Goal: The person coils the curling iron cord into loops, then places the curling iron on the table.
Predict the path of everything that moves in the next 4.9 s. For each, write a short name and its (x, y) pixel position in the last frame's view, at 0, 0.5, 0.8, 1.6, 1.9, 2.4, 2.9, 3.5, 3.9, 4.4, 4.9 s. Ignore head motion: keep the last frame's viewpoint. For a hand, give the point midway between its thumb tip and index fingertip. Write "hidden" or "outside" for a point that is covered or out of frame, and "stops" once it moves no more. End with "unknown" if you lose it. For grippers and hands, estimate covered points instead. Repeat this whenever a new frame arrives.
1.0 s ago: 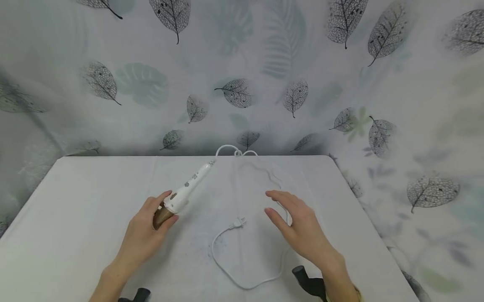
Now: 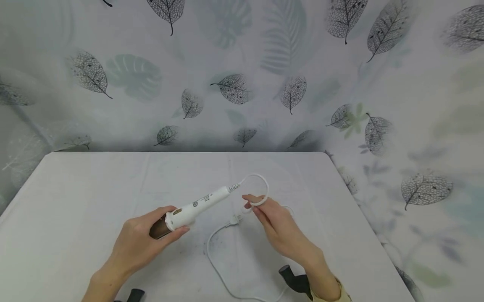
white and gold curling iron with cord: (184, 216) (185, 214) (193, 222) (194, 245) (194, 247) (193, 239) (189, 227) (182, 218) (183, 219) (189, 229) (193, 241)
left hand: (184, 223) (186, 222) (191, 228) (197, 252) (195, 256) (192, 248) (188, 235) (177, 232) (181, 231) (189, 237) (193, 251)
right hand: (250, 205) (248, 215) (236, 223) (244, 235) (248, 230) (244, 225) (235, 227) (237, 222) (239, 223) (246, 224) (239, 222)

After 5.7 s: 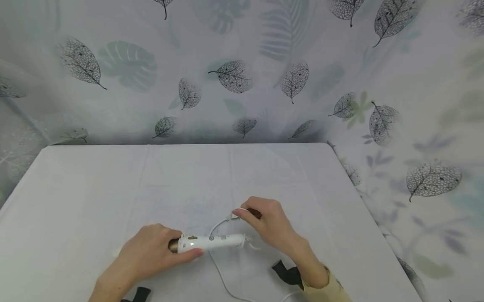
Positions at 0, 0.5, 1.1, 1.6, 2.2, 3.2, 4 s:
white and gold curling iron with cord: (194, 243) (187, 227) (178, 216) (176, 216) (187, 227) (194, 248) (188, 231)
left hand: (188, 254) (182, 239) (178, 227) (176, 227) (184, 238) (186, 260) (182, 244)
right hand: (239, 217) (234, 231) (232, 231) (235, 230) (238, 225) (244, 228) (238, 222)

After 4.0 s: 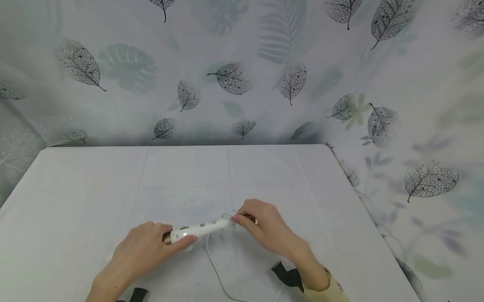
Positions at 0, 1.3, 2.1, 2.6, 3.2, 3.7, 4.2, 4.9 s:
white and gold curling iron with cord: (187, 232) (175, 211) (183, 219) (186, 229) (192, 250) (193, 247) (189, 235) (181, 217)
left hand: (181, 245) (170, 227) (179, 232) (178, 242) (184, 261) (187, 259) (186, 248) (177, 232)
right hand: (236, 223) (235, 215) (223, 228) (242, 226) (241, 233) (236, 235) (229, 233) (226, 223)

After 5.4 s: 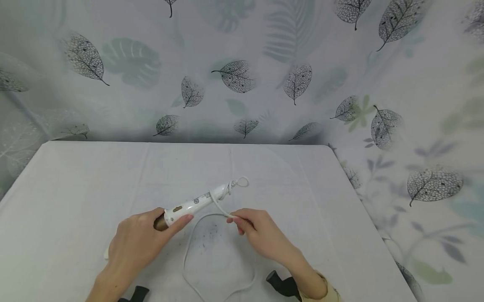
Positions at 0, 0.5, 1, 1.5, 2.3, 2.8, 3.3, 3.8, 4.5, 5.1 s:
white and gold curling iron with cord: (181, 212) (186, 217) (190, 227) (196, 243) (195, 244) (187, 226) (180, 215) (175, 209) (179, 211) (197, 233)
left hand: (176, 228) (181, 231) (188, 237) (194, 256) (188, 256) (182, 240) (175, 229) (169, 225) (173, 227) (195, 243)
right hand: (231, 223) (237, 218) (243, 218) (237, 221) (231, 229) (225, 226) (228, 226) (232, 222) (239, 216) (242, 218)

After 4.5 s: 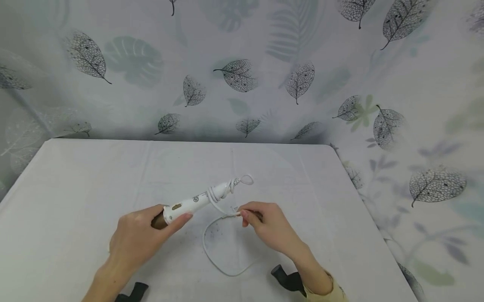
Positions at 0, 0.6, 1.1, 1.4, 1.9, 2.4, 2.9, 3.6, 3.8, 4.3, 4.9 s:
white and gold curling iron with cord: (181, 210) (199, 232) (203, 245) (201, 247) (200, 247) (200, 243) (195, 231) (185, 212) (185, 211) (176, 204) (182, 211)
left hand: (175, 226) (197, 242) (202, 256) (196, 260) (195, 259) (193, 254) (191, 244) (181, 228) (180, 227) (172, 221) (181, 225)
right hand: (241, 215) (244, 217) (240, 220) (242, 222) (242, 225) (237, 227) (231, 228) (229, 224) (225, 228) (236, 220) (245, 210)

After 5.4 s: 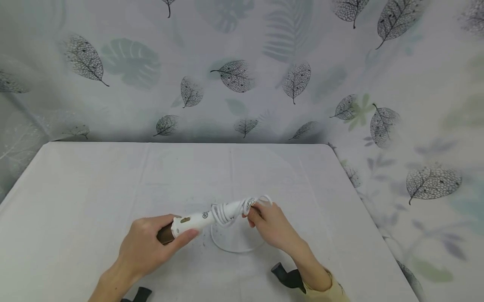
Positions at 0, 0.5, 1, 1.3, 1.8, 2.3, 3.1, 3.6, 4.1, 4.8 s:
white and gold curling iron with cord: (189, 224) (196, 241) (201, 258) (202, 260) (198, 244) (190, 232) (177, 209) (174, 207) (186, 217) (200, 246)
left hand: (190, 234) (198, 251) (195, 268) (196, 269) (194, 256) (185, 245) (172, 225) (169, 224) (182, 232) (199, 257)
right hand: (249, 215) (243, 220) (234, 232) (234, 242) (229, 245) (229, 245) (236, 222) (240, 228) stops

